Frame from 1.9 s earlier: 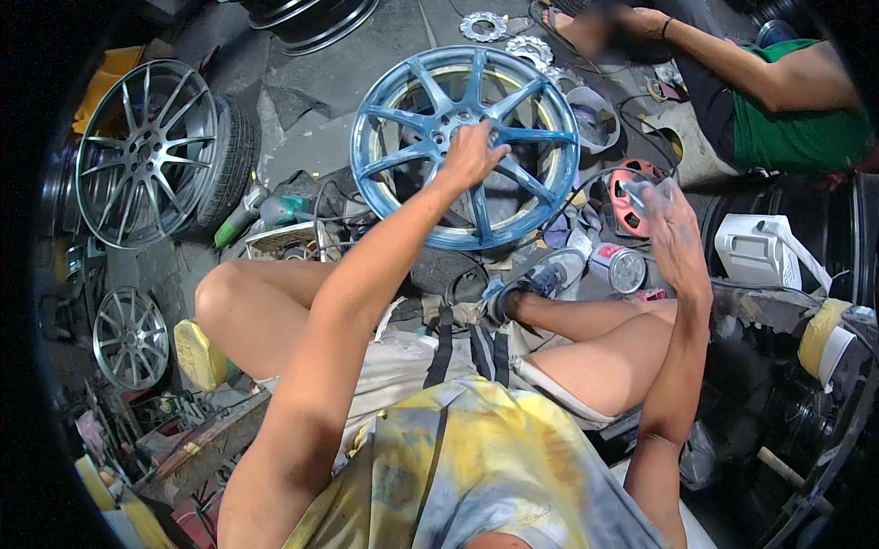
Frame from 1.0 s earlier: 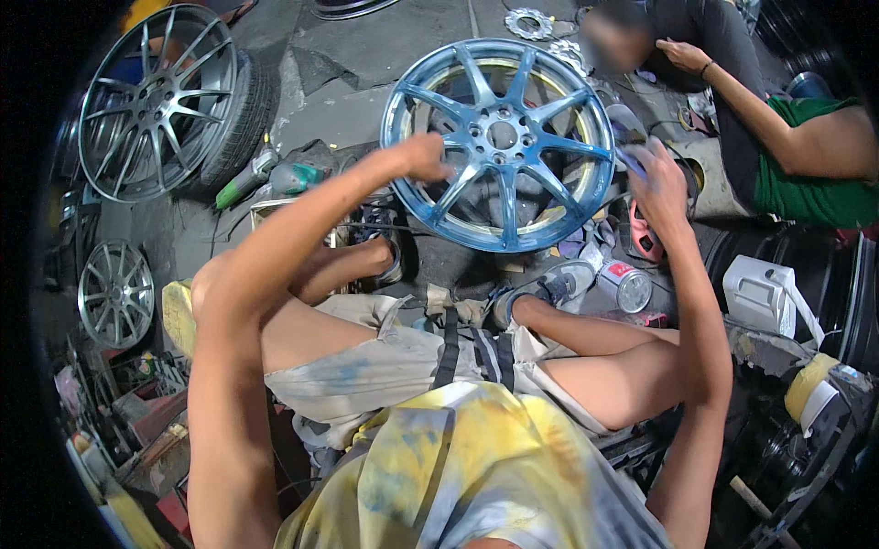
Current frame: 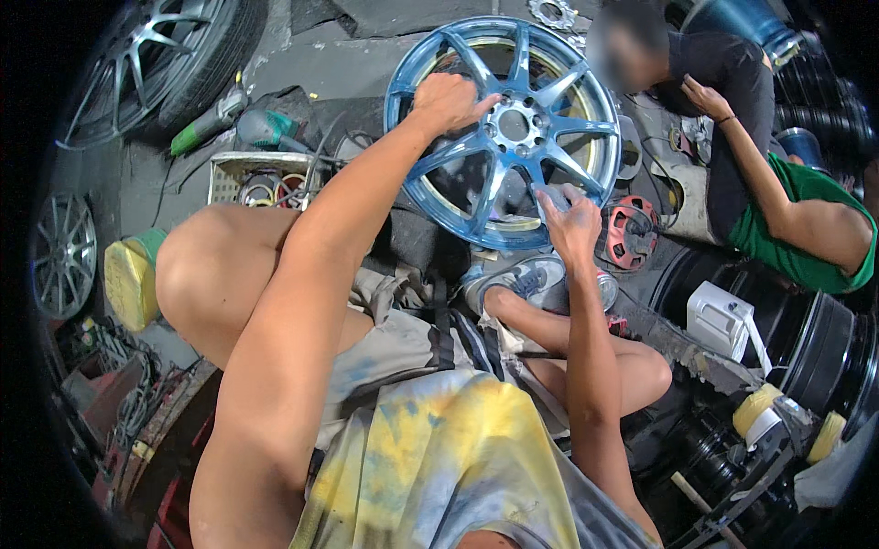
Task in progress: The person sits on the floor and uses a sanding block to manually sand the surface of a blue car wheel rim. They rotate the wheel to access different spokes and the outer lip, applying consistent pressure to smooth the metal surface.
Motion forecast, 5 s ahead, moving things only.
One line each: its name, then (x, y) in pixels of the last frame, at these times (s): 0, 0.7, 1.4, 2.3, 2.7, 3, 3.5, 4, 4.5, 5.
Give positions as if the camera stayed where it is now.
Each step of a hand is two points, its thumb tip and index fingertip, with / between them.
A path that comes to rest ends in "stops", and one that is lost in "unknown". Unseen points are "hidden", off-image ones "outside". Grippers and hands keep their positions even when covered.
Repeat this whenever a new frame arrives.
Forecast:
folded purple sandpaper: (555, 199) (535, 175) (527, 176) (552, 197) (636, 250) (617, 261) (616, 256) (600, 255) (556, 244) (582, 198)
left hand: (499, 101)/(456, 105) (499, 102)/(455, 107) (501, 104)/(459, 107) (502, 102)/(464, 105) (497, 98)/(464, 108) (516, 143)/(493, 101) (563, 275)/(558, 246) (540, 136)/(510, 129) (462, 103)/(428, 103) (554, 163)/(538, 156)
right hand: (542, 193)/(557, 196) (529, 171)/(539, 172) (523, 174)/(536, 174) (538, 192)/(550, 190) (629, 243)/(635, 248) (627, 257)/(629, 247) (609, 248)/(623, 248) (594, 250)/(598, 244) (571, 224)/(561, 230) (588, 196)/(587, 196)

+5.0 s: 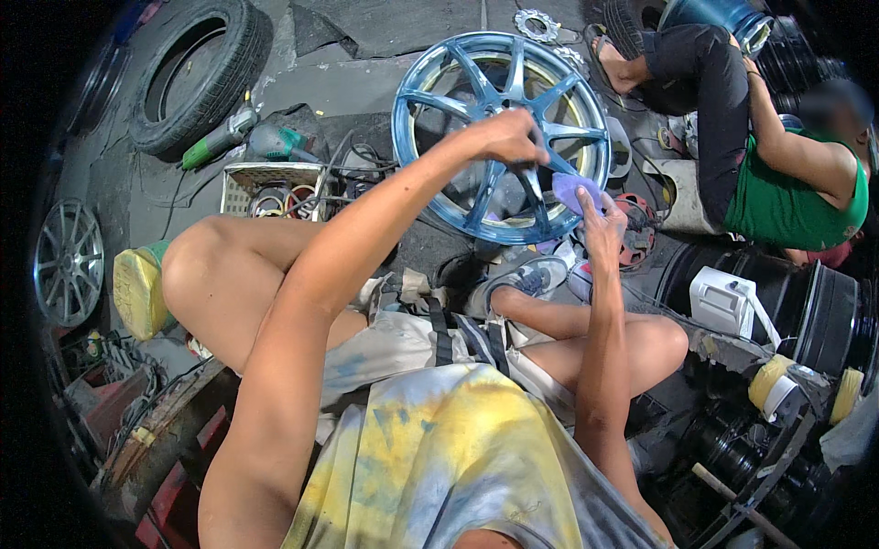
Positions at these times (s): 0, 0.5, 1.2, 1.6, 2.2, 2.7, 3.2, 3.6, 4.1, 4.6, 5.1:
folded purple sandpaper: (575, 192) (593, 191) (499, 163) (502, 153) (504, 169) (499, 185) (494, 161) (489, 175) (504, 178) (507, 167) (478, 232)
left hand: (545, 158)/(531, 155) (588, 171)/(579, 170) (463, 112)/(442, 97) (464, 112)/(441, 93) (461, 119)/(444, 102) (454, 114)/(441, 94) (458, 116)/(442, 99) (461, 115)/(443, 98) (456, 115)/(440, 98) stops
right hand: (580, 188)/(580, 191) (578, 183)/(577, 178) (498, 174)/(499, 156) (499, 166)/(501, 146) (505, 182)/(504, 167) (494, 193)/(495, 178) (496, 177)/(488, 159) (495, 180)/(493, 176) (499, 190)/(502, 168) (506, 175)/(504, 161) (483, 254)/(477, 221)

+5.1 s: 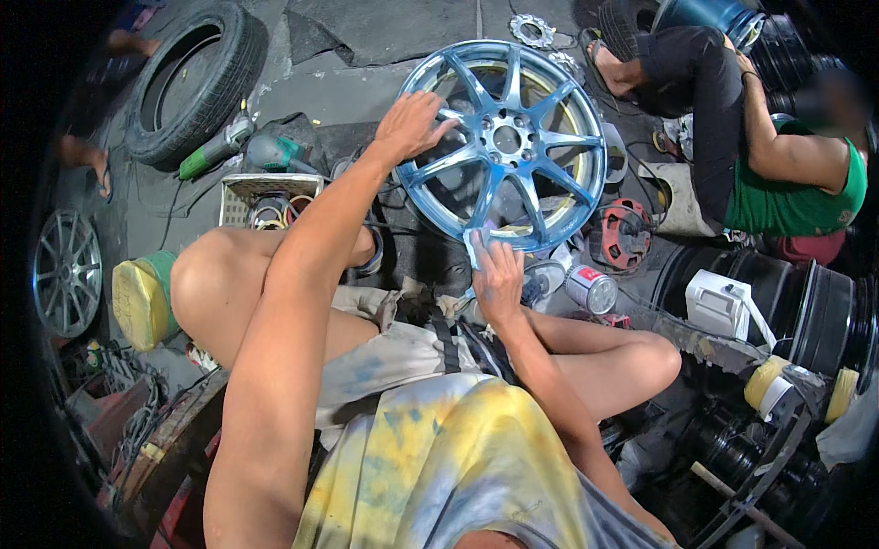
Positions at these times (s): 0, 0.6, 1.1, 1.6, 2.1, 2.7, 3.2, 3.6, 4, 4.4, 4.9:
blue alloy wheel rim: (504, 144) (504, 144) (504, 144) (504, 144) (504, 144) (504, 144) (541, 157) (491, 141) (500, 150) stops
folded purple sandpaper: (479, 243) (495, 202) (481, 229) (491, 209) (563, 246) (676, 268) (689, 249) (618, 219) (562, 179) (517, 212) (509, 192)
left hand: (457, 122)/(440, 102) (455, 125)/(439, 106) (453, 124)/(438, 105) (453, 123)/(436, 105) (462, 135)/(453, 102) (562, 216)/(557, 182) (568, 258)/(547, 244) (468, 200)/(444, 186) (480, 206)/(459, 191) (479, 136)/(462, 129) (609, 102)/(593, 93)
right hand: (484, 264)/(478, 232) (491, 220)/(491, 192) (483, 236)/(483, 213) (483, 213)/(487, 202) (558, 256)/(559, 239) (674, 273)/(674, 272) (686, 258)/(683, 254) (615, 225)/(614, 221) (560, 182)/(559, 178) (511, 217)/(512, 211) (506, 203)/(508, 179)

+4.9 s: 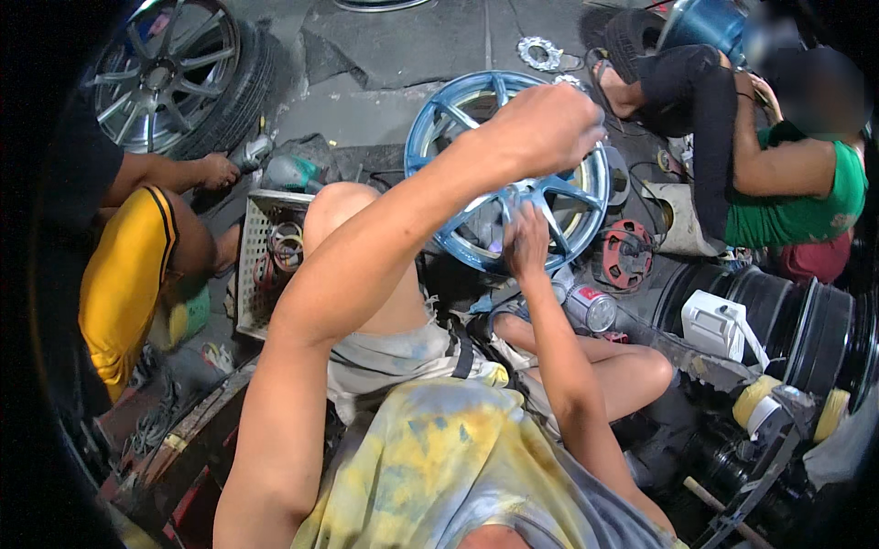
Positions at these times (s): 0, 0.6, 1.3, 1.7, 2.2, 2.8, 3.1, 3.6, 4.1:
folded purple sandpaper: (512, 214) (514, 240) (535, 209) (534, 201) (514, 218) (517, 228) (510, 224) (557, 231) (542, 258)
left hand: (598, 138)/(585, 129) (580, 131)/(564, 124) (582, 132)/(565, 125) (581, 127)/(567, 118) (575, 130)/(557, 122) (556, 124)/(538, 117) (488, 171)/(467, 161) (491, 176)/(461, 167) (539, 174)/(524, 161)
right hand: (509, 224)/(512, 202) (516, 255)/(513, 227) (528, 217)/(527, 207) (531, 210)/(529, 198) (512, 229)/(511, 204) (511, 245)/(518, 220) (523, 228)/(521, 212) (553, 227)/(547, 230) (543, 270)/(544, 246)

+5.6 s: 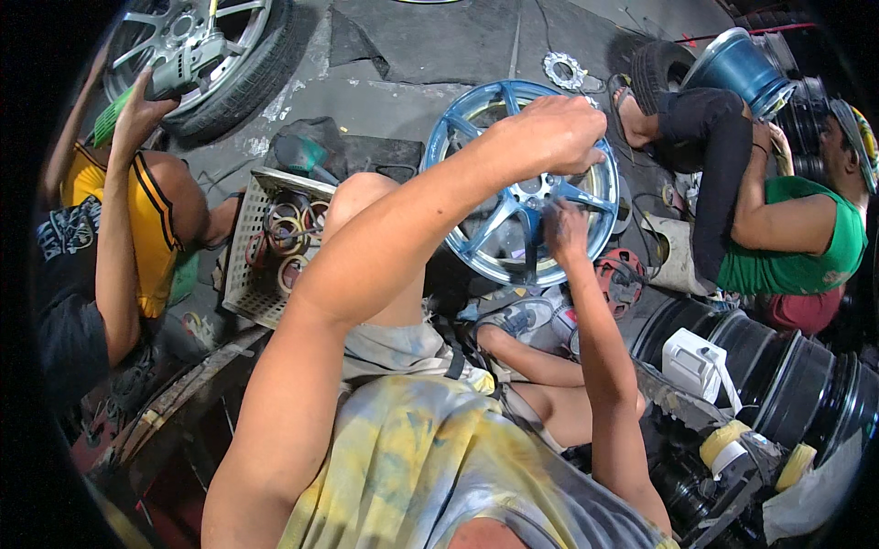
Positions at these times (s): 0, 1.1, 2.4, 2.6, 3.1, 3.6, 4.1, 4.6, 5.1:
folded purple sandpaper: (549, 213) (536, 232) (500, 238) (504, 224) (496, 235) (507, 221) (485, 259) (572, 230) (503, 256)
left hand: (600, 158)/(578, 140) (583, 141)/(566, 124) (546, 116)/(527, 99) (533, 117)/(510, 100) (537, 121)/(519, 104) (539, 134)/(522, 120) (496, 219)/(478, 201) (501, 212)/(469, 198) (504, 192)/(491, 173)
right hand: (542, 216)/(543, 211) (537, 242)/(537, 221) (487, 248)/(501, 224) (493, 237)/(508, 217) (495, 236)/(505, 226) (502, 236)/(503, 216) (495, 266)/(497, 254) (571, 230)/(572, 224) (503, 264)/(504, 239)

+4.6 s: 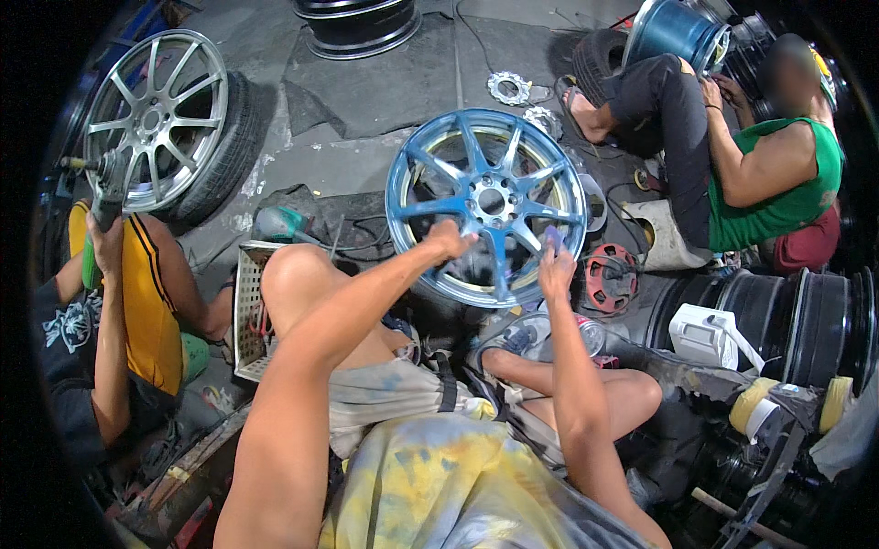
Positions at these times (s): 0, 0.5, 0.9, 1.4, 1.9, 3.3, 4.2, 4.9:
folded purple sandpaper: (552, 240) (488, 280) (487, 280) (506, 240) (495, 256) (490, 255) (481, 297) (489, 267)
left hand: (479, 239)/(448, 233) (474, 219)/(460, 205) (506, 152)/(487, 142) (518, 161)/(495, 156) (518, 160)/(494, 154) (509, 158)/(487, 152) (466, 149)/(446, 144) (407, 191)/(382, 183)
right hand: (551, 240)/(551, 235) (489, 288)/(485, 264) (492, 287)/(487, 260) (508, 253)/(504, 233) (497, 272)/(490, 245) (492, 270)/(486, 257) (496, 319)/(484, 289) (488, 286)/(488, 261)

